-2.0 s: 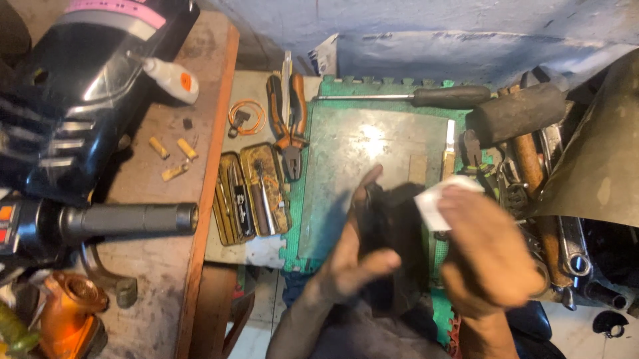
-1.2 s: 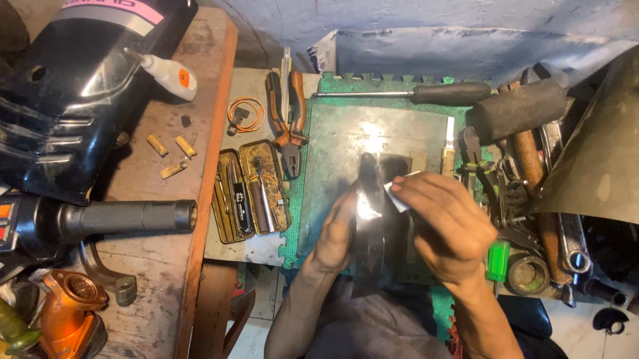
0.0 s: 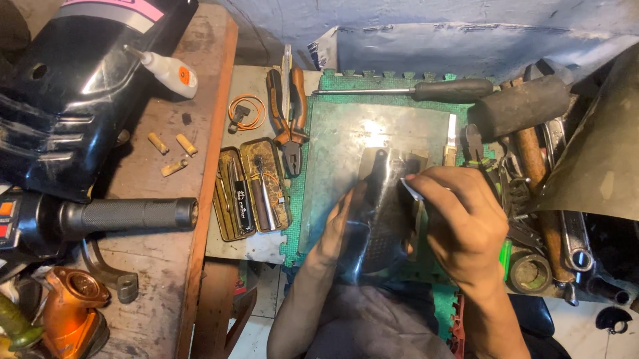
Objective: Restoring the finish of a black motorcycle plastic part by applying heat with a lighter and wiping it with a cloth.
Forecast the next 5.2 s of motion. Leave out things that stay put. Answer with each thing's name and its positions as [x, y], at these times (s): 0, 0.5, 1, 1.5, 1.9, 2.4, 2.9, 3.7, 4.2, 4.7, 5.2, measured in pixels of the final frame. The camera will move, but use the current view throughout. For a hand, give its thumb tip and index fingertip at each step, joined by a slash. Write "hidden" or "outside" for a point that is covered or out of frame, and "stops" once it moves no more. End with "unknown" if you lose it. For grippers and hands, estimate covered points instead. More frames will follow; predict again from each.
small glossy black plastic motorcycle cover: [379, 211] [376, 200] [374, 200] [360, 192] [358, 190] [372, 204] [383, 227] [382, 220] [359, 206] [367, 200] [377, 200]
folded white wipe: [411, 191] [385, 214] [382, 231] [426, 238] [387, 265] [398, 238] [419, 193] [402, 238] [489, 212] [399, 239] [390, 219]
left hand: [348, 215]/[388, 191] [344, 201]/[371, 165] [347, 181]/[375, 173] [339, 202]/[372, 180] [340, 199]/[348, 183] [360, 208]/[373, 187] [366, 210]/[388, 191] [360, 215]/[365, 184] [348, 216]/[343, 184] [363, 214]/[351, 174] [355, 187]/[371, 165]
right hand: [420, 212]/[417, 178] [399, 221]/[392, 201] [396, 235]/[387, 216] [433, 245]/[440, 227] [399, 265]/[387, 245] [391, 236]/[397, 217] [417, 189]/[420, 173] [416, 243]/[400, 221] [471, 213]/[485, 197] [402, 237]/[408, 225] [392, 223]/[400, 212]

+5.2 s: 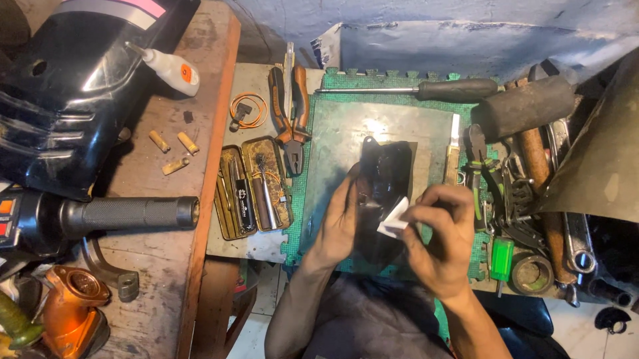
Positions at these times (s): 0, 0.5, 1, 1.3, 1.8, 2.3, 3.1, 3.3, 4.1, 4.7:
small glossy black plastic motorcycle cover: [381, 199] [392, 228] [366, 190] [376, 201] [371, 191] [366, 186] [368, 192] [367, 192] [365, 188] [381, 198]
folded white wipe: [394, 219] [431, 180] [409, 244] [409, 216] [409, 218] [438, 220] [414, 215] [411, 213] [399, 231] [419, 223]
left hand: [359, 186]/[376, 165] [375, 211]/[375, 188] [335, 193]/[340, 163] [349, 199]/[362, 163] [351, 196]/[362, 150] [336, 188]/[345, 159] [352, 195]/[366, 150] [355, 195]/[371, 150] [355, 190]/[365, 151] [359, 193]/[371, 160]
right hand: [397, 223]/[405, 212] [432, 177]/[452, 172] [417, 238]/[432, 218] [414, 216]/[426, 195] [405, 211]/[417, 199] [435, 221]/[446, 206] [404, 213]/[418, 197] [401, 214]/[416, 199] [387, 231]/[400, 215] [415, 220]/[424, 204]

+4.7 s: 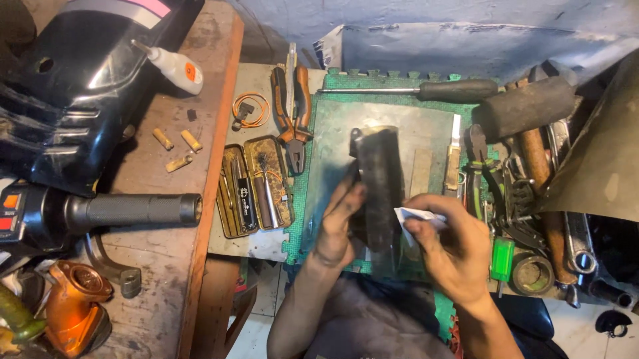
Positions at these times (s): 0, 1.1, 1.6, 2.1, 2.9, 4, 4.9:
small glossy black plastic motorcycle cover: [379, 195] [375, 192] [376, 195] [375, 193] [386, 201] [371, 195] [365, 188]
folded white wipe: [417, 219] [456, 274] [429, 230] [384, 228] [417, 230] [444, 222] [411, 267]
left hand: [357, 191]/[369, 157] [343, 188]/[381, 164] [344, 191]/[371, 165] [355, 179]/[372, 154] [357, 189]/[379, 164] [335, 188]/[391, 190] [344, 190]/[347, 159]
right hand: [413, 217]/[422, 200] [440, 276]/[441, 262] [420, 231]/[425, 223] [384, 227]/[389, 218] [412, 223]/[422, 214] [448, 224]/[456, 207] [410, 314]/[409, 285]

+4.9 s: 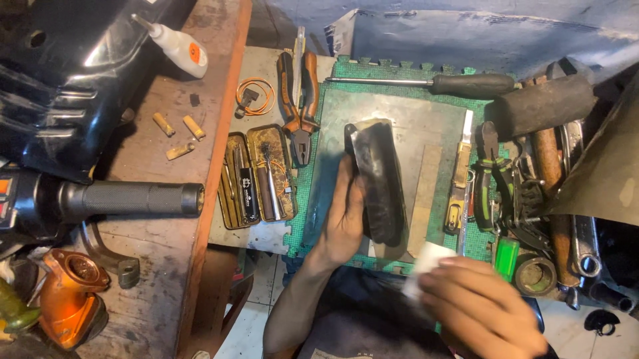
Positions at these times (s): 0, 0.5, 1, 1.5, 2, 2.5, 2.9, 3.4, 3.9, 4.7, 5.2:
small glossy black plastic motorcycle cover: [377, 183] [386, 190] [398, 208] [389, 194] [395, 205] [399, 210] [396, 204] [393, 201] [388, 202] [395, 212] [395, 200]
folded white wipe: [427, 267] [417, 246] [418, 229] [426, 229] [450, 233] [431, 218] [423, 222] [436, 226] [436, 236] [441, 233] [430, 215]
left hand: [357, 184]/[359, 152] [371, 195]/[358, 162] [376, 201]/[382, 165] [381, 212]/[362, 170] [371, 208]/[368, 170] [384, 215]/[371, 175] [386, 210]/[377, 175] [369, 209]/[362, 168] [377, 203]/[373, 170] [365, 209]/[376, 169] [379, 195]/[368, 167]
right hand: [424, 315]/[426, 286] [403, 238]/[417, 221] [422, 225]/[431, 214] [419, 220]/[439, 210] [453, 228]/[459, 215] [418, 213]/[434, 199] [405, 220]/[425, 201] [423, 220]/[439, 207] [412, 230]/[426, 215] [428, 227]/[438, 216] [420, 214]/[429, 197]

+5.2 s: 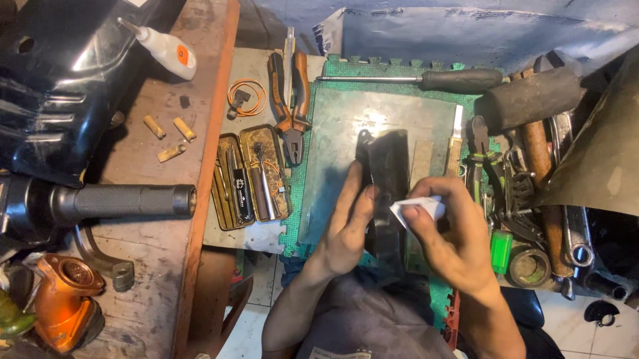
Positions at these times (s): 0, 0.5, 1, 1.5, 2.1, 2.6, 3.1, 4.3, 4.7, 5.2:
small glossy black plastic motorcycle cover: [385, 197] [379, 190] [371, 185] [369, 182] [371, 184] [380, 194] [384, 199] [377, 211] [387, 222] [387, 223]
folded white wipe: [417, 210] [410, 222] [409, 217] [409, 223] [421, 267] [436, 239] [422, 220] [416, 227] [421, 218] [419, 209]
left hand: [368, 193]/[358, 166] [367, 190]/[350, 166] [348, 191]/[343, 160] [355, 180]/[340, 162] [350, 183]/[343, 162] [362, 200]/[382, 164] [372, 208]/[372, 171] [361, 214]/[370, 163] [381, 219]/[398, 178] [385, 225]/[397, 186]
right hand: [407, 210]/[416, 193] [396, 223]/[405, 207] [400, 217]/[407, 200] [394, 226]/[402, 210] [421, 264]/[435, 250] [432, 229]/[446, 221] [408, 209]/[425, 200] [408, 226]/[422, 202] [403, 231]/[422, 184] [400, 214]/[428, 156]

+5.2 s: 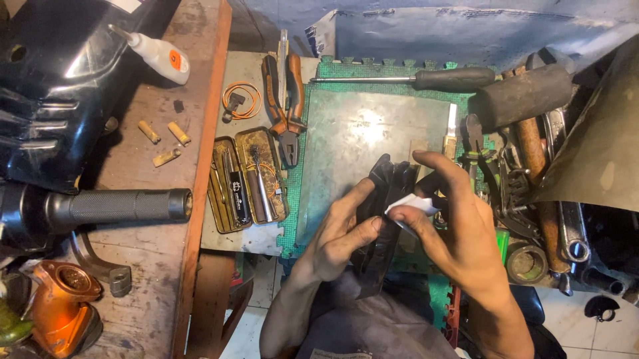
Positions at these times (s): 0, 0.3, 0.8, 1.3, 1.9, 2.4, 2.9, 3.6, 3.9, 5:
small glossy black plastic motorcycle cover: [381, 223] [380, 220] [379, 208] [386, 214] [394, 223] [378, 220] [388, 227] [397, 242] [374, 236] [381, 229]
folded white wipe: [412, 208] [410, 185] [402, 239] [410, 236] [418, 217] [438, 166] [413, 232] [424, 229] [447, 185] hidden
left hand: [379, 225]/[391, 186] [367, 213]/[369, 176] [355, 212]/[373, 165] [380, 234]/[387, 171] [389, 241]/[396, 191] [339, 217]/[392, 179] [363, 239]/[392, 185] [385, 256]/[398, 203] [339, 232]/[368, 194] [347, 228]/[377, 196]
right hand: [394, 214]/[420, 156] [397, 183]/[423, 137] [374, 236]/[417, 146] [391, 226]/[440, 136] [414, 207]/[425, 134] [442, 151]/[449, 149] [393, 220]/[421, 152] [408, 213]/[426, 151] [461, 171]/[459, 166] [443, 223]/[460, 165]

